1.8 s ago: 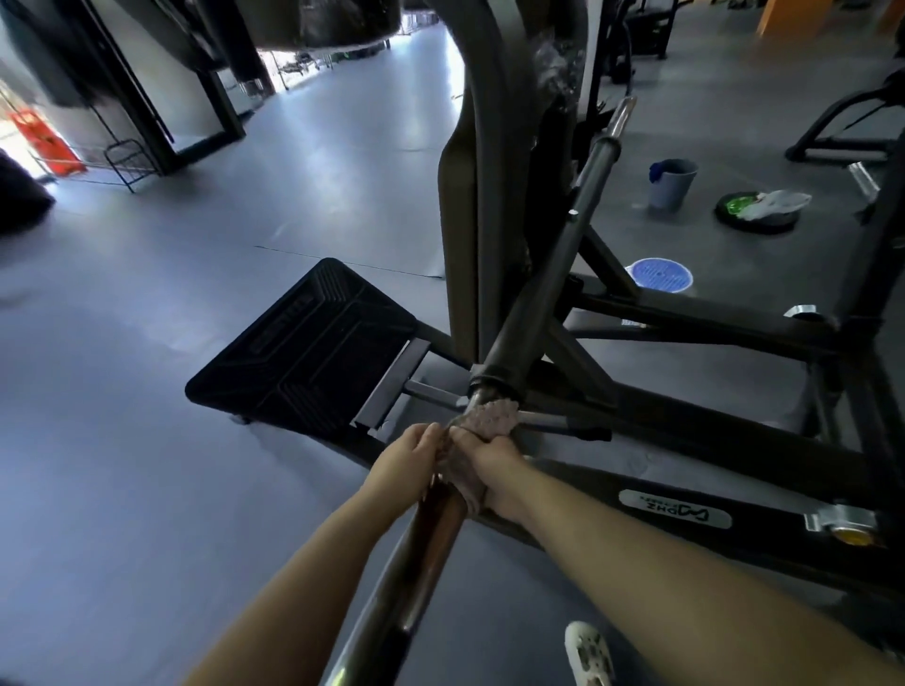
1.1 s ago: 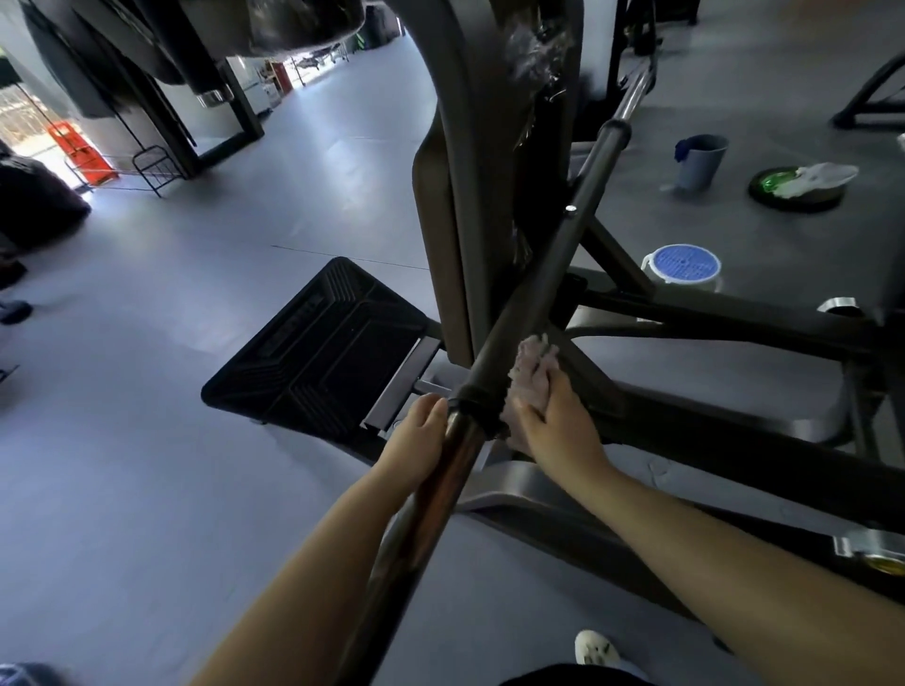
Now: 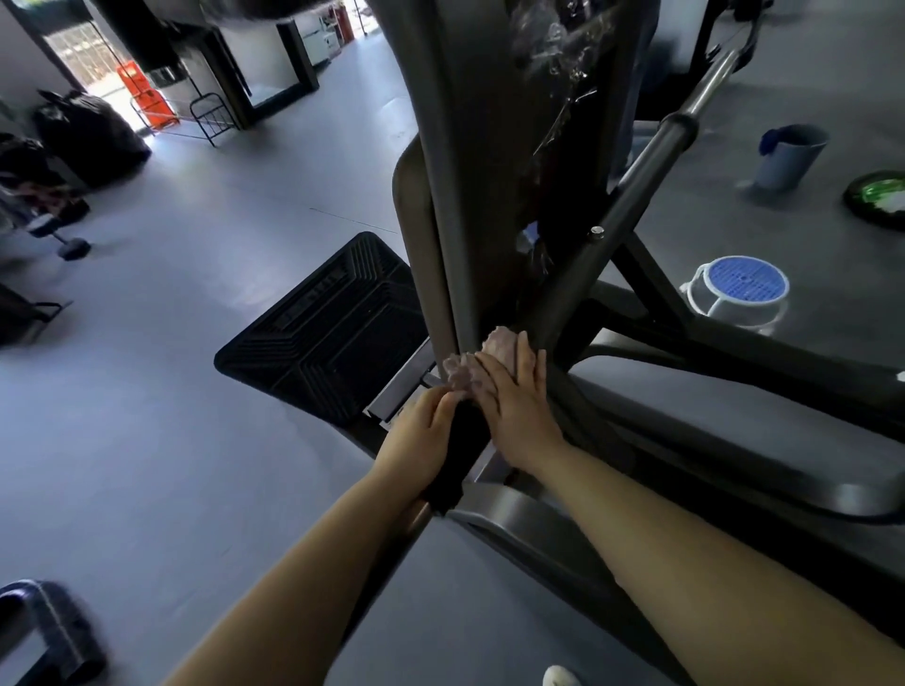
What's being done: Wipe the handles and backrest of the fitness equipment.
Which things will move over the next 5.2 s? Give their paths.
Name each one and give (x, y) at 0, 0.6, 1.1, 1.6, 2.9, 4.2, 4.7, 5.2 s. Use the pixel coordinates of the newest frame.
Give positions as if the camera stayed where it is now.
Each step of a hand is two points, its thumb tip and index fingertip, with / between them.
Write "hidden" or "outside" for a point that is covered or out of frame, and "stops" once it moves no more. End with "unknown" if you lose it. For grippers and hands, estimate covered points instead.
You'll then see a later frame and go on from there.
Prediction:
pinkish-grey cleaning cloth: (481, 362) (532, 304) (587, 256) (594, 259) (493, 396) (434, 508) (580, 474) (550, 379)
left hand: (449, 391)/(460, 391) (506, 361)/(500, 333) (546, 339)/(531, 297) (546, 336)/(531, 292) (468, 407)/(480, 393) (400, 495)/(414, 441) (511, 505)/(535, 449) (572, 429)/(567, 404)
right hand: (476, 377)/(475, 345) (524, 317)/(544, 282) (564, 253)/(613, 246) (579, 255)/(593, 260) (469, 400)/(510, 377) (397, 538)/(407, 477) (576, 504)/(576, 457) (550, 390)/(550, 366)

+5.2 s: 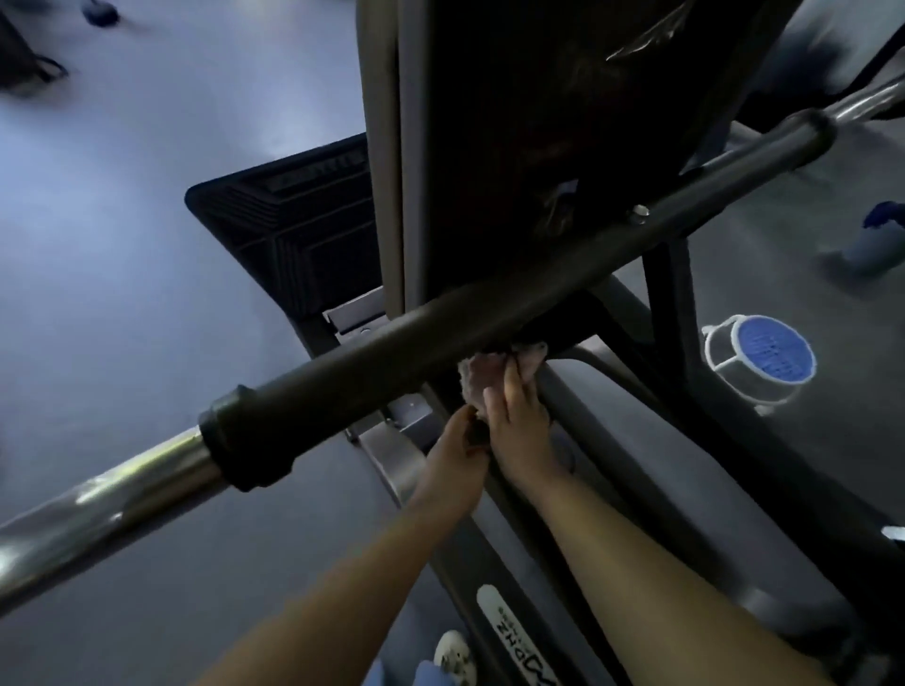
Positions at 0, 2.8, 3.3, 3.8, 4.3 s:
pinkish-grey cleaning cloth: (495, 373) (522, 450) (495, 357) (481, 399) (518, 460)
left hand: (487, 444)/(497, 412) (524, 495)/(502, 433) (503, 391)/(559, 332) (473, 389)/(501, 337) (516, 418)/(571, 366)
right hand: (487, 387)/(504, 358) (515, 488)/(539, 455) (474, 365)/(497, 328) (505, 326)/(490, 318) (520, 456)/(535, 418)

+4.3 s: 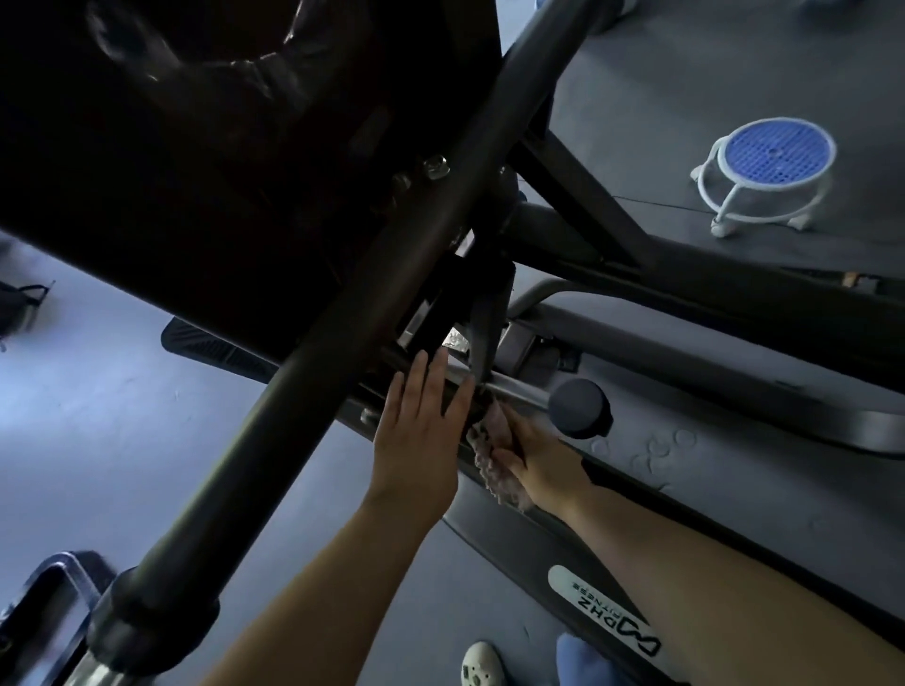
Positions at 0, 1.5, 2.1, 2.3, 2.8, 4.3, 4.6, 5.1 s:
pinkish-grey cleaning cloth: (493, 453) (555, 163) (536, 188) (551, 197) (553, 183) (544, 318) (583, 326) (657, 280)
left hand: (445, 429)/(467, 352) (526, 261)/(523, 255) (528, 257)/(522, 266) (528, 256)/(521, 265) (530, 260)/(523, 262) (532, 245)/(527, 238) (527, 267)/(531, 240) (561, 306)/(567, 256)
right hand: (491, 449)/(496, 400) (530, 190)/(511, 169) (555, 189)/(536, 146) (568, 216)/(560, 161) (533, 173)/(549, 138) (549, 302)/(544, 290) (586, 298)/(580, 303) (643, 324)/(623, 287)

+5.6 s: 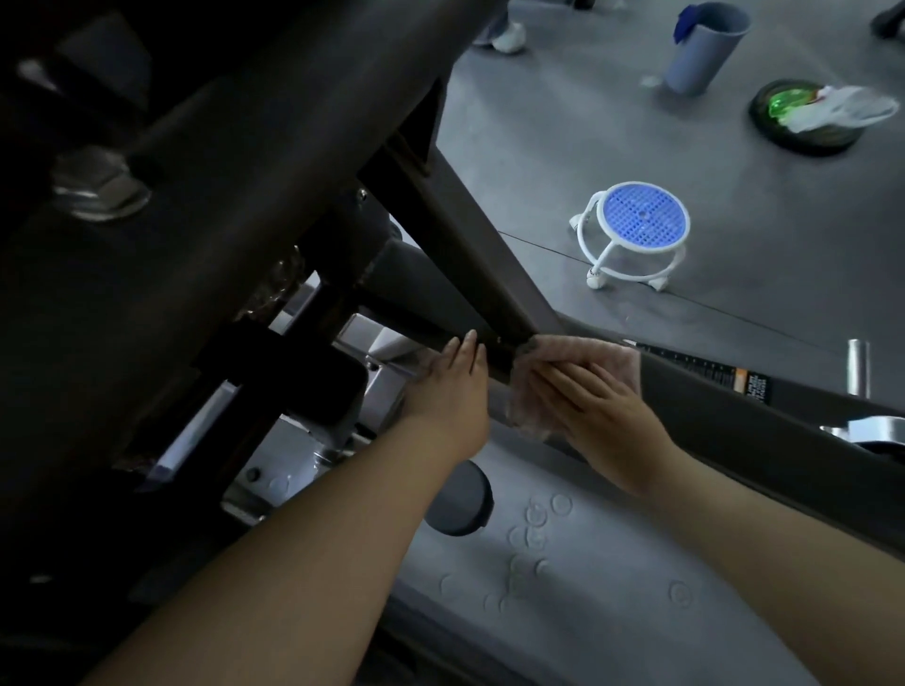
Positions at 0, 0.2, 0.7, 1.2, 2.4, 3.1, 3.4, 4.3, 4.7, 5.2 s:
pinkish-grey cleaning cloth: (568, 375) (618, 363) (557, 334) (604, 360) (441, 133) (452, 145) (430, 148) (434, 141) (465, 221) outside
left hand: (475, 392)/(477, 330) (480, 400)/(485, 330) (477, 407)/(488, 327) (473, 398)/(495, 343) (374, 183)/(433, 8) (376, 180)/(438, 8) (373, 174)/(435, 3) (373, 176)/(434, 13) (370, 175)/(434, 19) (247, 334)/(300, 161)
right hand: (562, 408)/(537, 376) (575, 384)/(581, 343) (554, 277)/(533, 284) (576, 377)/(570, 365) (416, 131)/(418, 136) (403, 153)/(416, 150) (399, 184)/(415, 145) (390, 141)/(418, 122) (471, 166)/(467, 191) outside

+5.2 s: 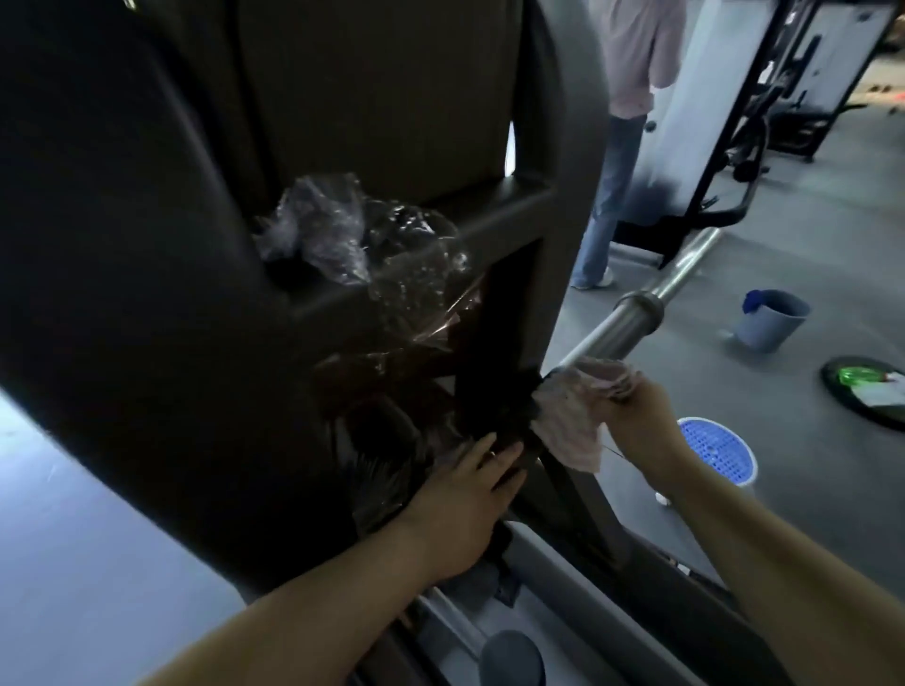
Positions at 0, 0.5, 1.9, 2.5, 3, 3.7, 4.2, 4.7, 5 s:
pinkish-grey cleaning cloth: (577, 410) (449, 470) (450, 650) (367, 660) outside (357, 653) (357, 652) outside outside
left hand: (496, 514)/(530, 455) (448, 543)/(429, 500) (360, 671)/(359, 549) outside/(320, 644) outside/(328, 658) outside/(334, 638) outside/(323, 644) outside/(336, 642) outside
right hand: (583, 392)/(574, 370) (449, 489)/(445, 451) (445, 625)/(439, 590) (356, 650)/(356, 626) (363, 665)/(374, 656) (347, 635)/(360, 622) (343, 643)/(362, 618) outside/(406, 685) outside

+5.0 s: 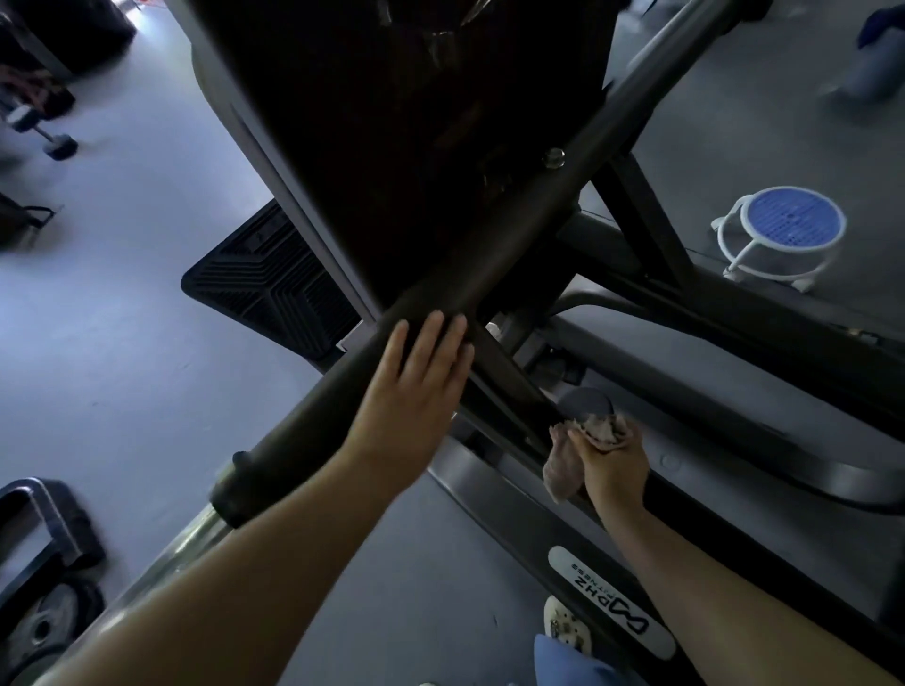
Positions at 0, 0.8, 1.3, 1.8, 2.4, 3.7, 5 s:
pinkish-grey cleaning cloth: (580, 448) (560, 416) (586, 497) (531, 461) (490, 427) (447, 366) (519, 453)
left hand: (448, 400)/(473, 333) (524, 479)/(539, 433) (523, 501)/(529, 451) (496, 496)/(489, 440) (509, 453)/(496, 408) (507, 377)/(479, 338) (526, 489)/(517, 480)
right hand: (569, 433)/(604, 424) (553, 401)/(542, 397) (574, 559)/(578, 481) (520, 498)/(518, 437) (517, 490)/(516, 449) (521, 488)/(531, 417) (617, 589)/(666, 541)

